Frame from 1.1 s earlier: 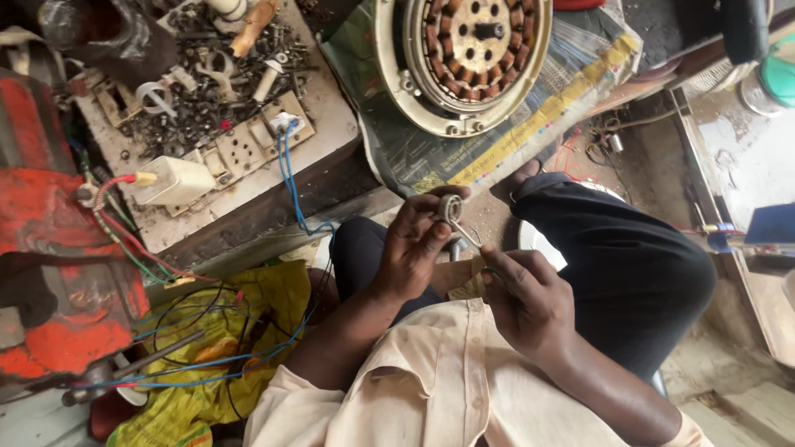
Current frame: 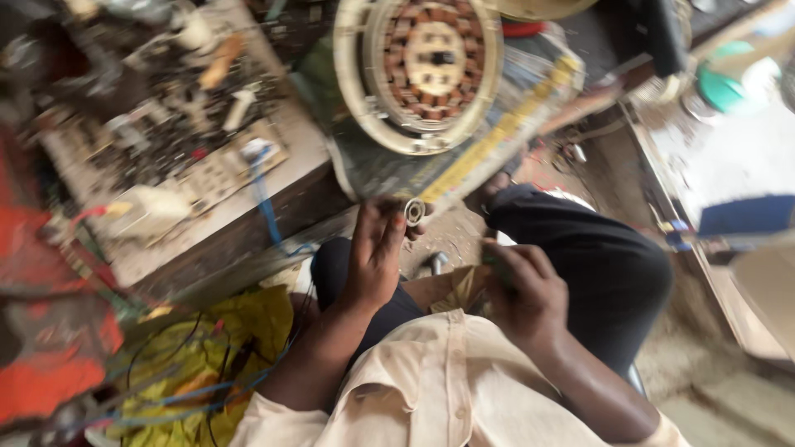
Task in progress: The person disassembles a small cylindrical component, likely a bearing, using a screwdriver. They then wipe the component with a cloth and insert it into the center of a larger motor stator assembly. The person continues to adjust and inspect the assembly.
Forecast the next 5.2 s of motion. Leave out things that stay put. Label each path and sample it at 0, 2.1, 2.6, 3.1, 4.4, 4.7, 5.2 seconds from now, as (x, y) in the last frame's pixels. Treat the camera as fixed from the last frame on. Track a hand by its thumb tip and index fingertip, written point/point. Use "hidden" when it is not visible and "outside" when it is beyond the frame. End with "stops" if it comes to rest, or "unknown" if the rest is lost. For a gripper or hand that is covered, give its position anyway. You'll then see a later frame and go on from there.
small metal ball bearing: (414, 211) (358, 155) stops
green-handled screwdriver: (496, 263) (505, 231) (473, 238) (468, 254) (449, 283) (454, 262) (453, 302)
small beige cloth scrap: hidden outside (419, 211) (424, 245) hidden hidden hidden
left hand: (399, 220)/(406, 203) outside (408, 213)/(431, 204) (411, 256)/(429, 232) (426, 285)/(438, 276) (430, 286)/(436, 272) (425, 299)/(433, 300)
right hand: (488, 271)/(485, 243) (499, 244)/(504, 219) (463, 267)/(467, 239) (475, 285)/(460, 263) (436, 304)/(442, 268) (437, 275)/(458, 269) (443, 310)/(449, 296)

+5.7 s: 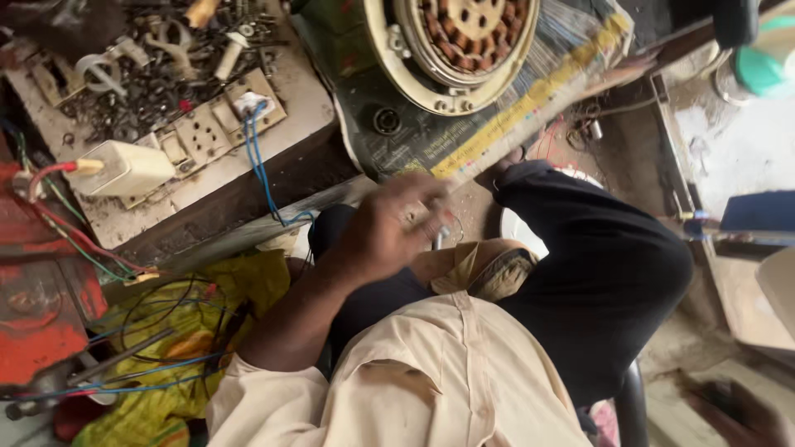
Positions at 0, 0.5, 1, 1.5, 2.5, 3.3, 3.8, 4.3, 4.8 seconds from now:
small metal ball bearing: (386, 122) (428, 133) (386, 188) (371, 238) (437, 255) (440, 198) (426, 108) (418, 112) (417, 95)
green-handled screwdriver: (713, 392) (686, 390) (707, 415) (447, 110) outside stops
left hand: (449, 219)/(448, 188) (427, 145)/(430, 120) (364, 188)/(377, 180) (351, 228)/(369, 229) (426, 247)/(428, 238) (437, 211)/(432, 203) (434, 119)/(426, 95) (426, 124)/(412, 103) (425, 103)/(414, 80)
right hand: (680, 395)/(687, 380) (671, 391)/(682, 389) (680, 414)/(684, 395) (427, 166)/(440, 86) (422, 273)/(443, 247) (491, 227)/(515, 200) outside unknown

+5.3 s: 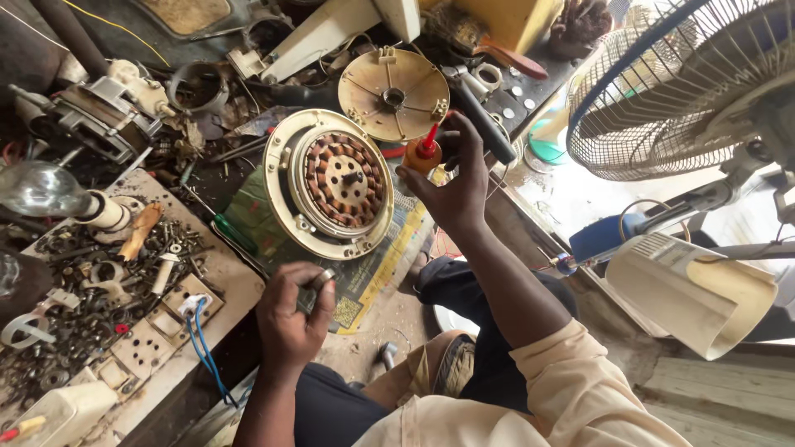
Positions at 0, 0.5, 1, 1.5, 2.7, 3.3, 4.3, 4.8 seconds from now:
small metal ball bearing: (322, 278) (326, 280) (330, 284) (326, 293) (352, 291) (357, 294) stops
orange oil bottle with red nozzle: (424, 153) (429, 170) (423, 182) (422, 180) (378, 270) (373, 271) (365, 274) (363, 279)
left hand: (330, 283)/(317, 278) (333, 282)/(321, 279) (338, 286)/(328, 284) (333, 299)/(326, 282) (336, 305)/(347, 297) (341, 306)/(349, 299) stops
right hand: (401, 171)/(452, 115) (405, 191)/(434, 152) (402, 210)/(429, 161) (420, 201)/(432, 159) (387, 283)/(357, 266) (378, 285)/(354, 267) (379, 282)/(346, 268) (375, 287)/(344, 278)

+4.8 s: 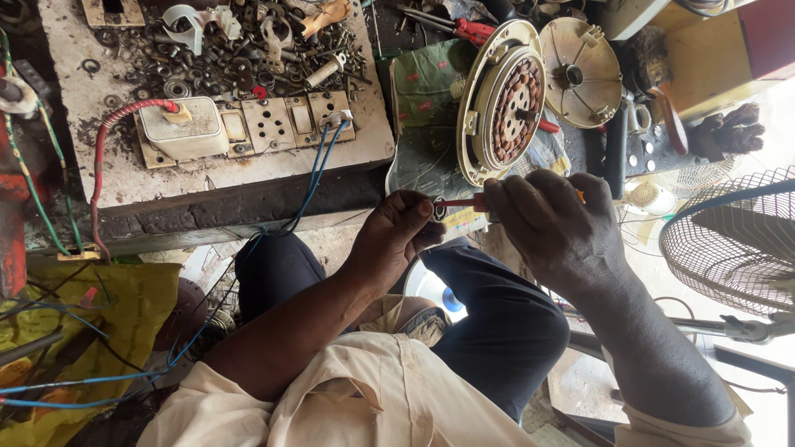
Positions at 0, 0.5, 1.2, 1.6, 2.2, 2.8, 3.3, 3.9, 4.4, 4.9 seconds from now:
small metal ball bearing: (437, 209) (435, 206) (433, 206) (434, 206) (436, 215) (437, 220) (408, 259) (418, 264) (380, 340) (378, 379)
left hand: (422, 208)/(428, 205) (420, 206)/(425, 203) (417, 206)/(424, 203) (416, 205)/(424, 205) (417, 209)/(428, 210) (420, 212)/(429, 212) (396, 253)/(403, 251) (405, 257)/(412, 258) (365, 337)/(381, 319) (358, 378)/(376, 363)

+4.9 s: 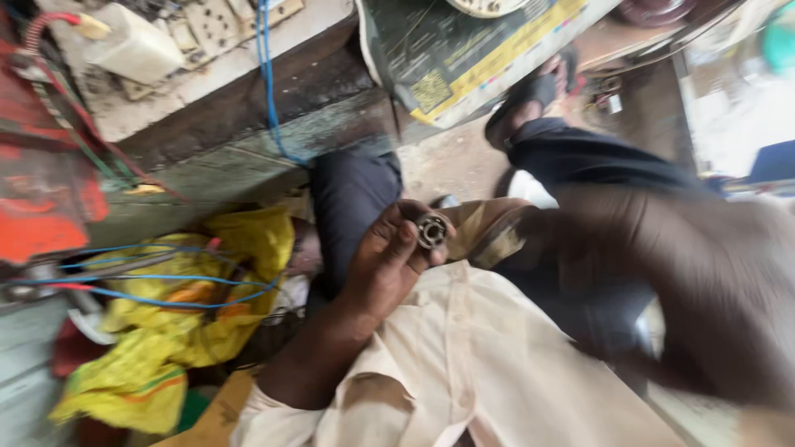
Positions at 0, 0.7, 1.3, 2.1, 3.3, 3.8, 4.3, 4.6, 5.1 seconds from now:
small metal ball bearing: (431, 231) (507, 160) (497, 172) (487, 161) (474, 158) (464, 164) (465, 159) (485, 166) (486, 166)
left hand: (407, 229)/(429, 220) (487, 161)/(499, 164) (490, 178)/(491, 153) (481, 167)/(486, 161) (472, 163)/(478, 159) (465, 166)/(471, 172) (466, 161)/(472, 163) (479, 168)/(488, 163) (479, 168)/(488, 161)
right hand: (553, 305)/(536, 222) (499, 177)/(529, 118) (494, 191)/(506, 145) (483, 194)/(506, 133) (481, 200)/(504, 133) (481, 202)/(504, 132) (480, 202)/(502, 132) (475, 207)/(493, 138) (475, 209)/(493, 139)

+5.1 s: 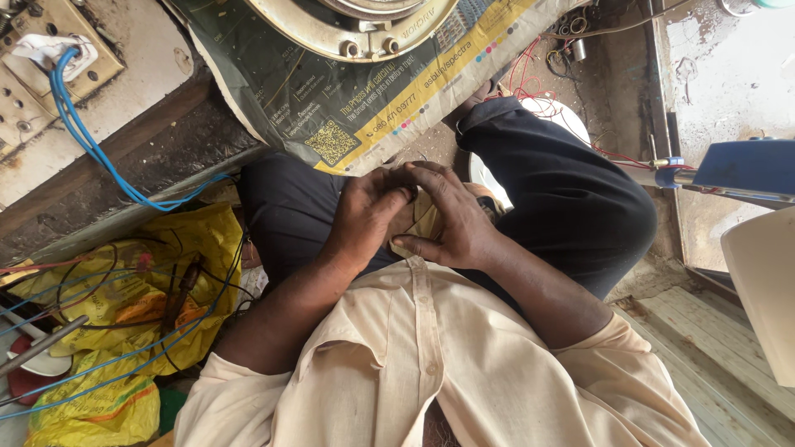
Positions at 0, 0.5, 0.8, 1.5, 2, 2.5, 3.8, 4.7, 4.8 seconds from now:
small metal ball bearing: (410, 192) (414, 194) (400, 186) (385, 180) (401, 186) (412, 196) (415, 196) (404, 188) (386, 177)
left hand: (404, 192)/(415, 182) (407, 193)/(414, 183) (395, 187)/(402, 175) (385, 182)/(395, 176) (394, 187)/(406, 177) (405, 195)/(415, 187) (408, 192)/(416, 184) (396, 187)/(407, 175) (383, 180)/(393, 165)

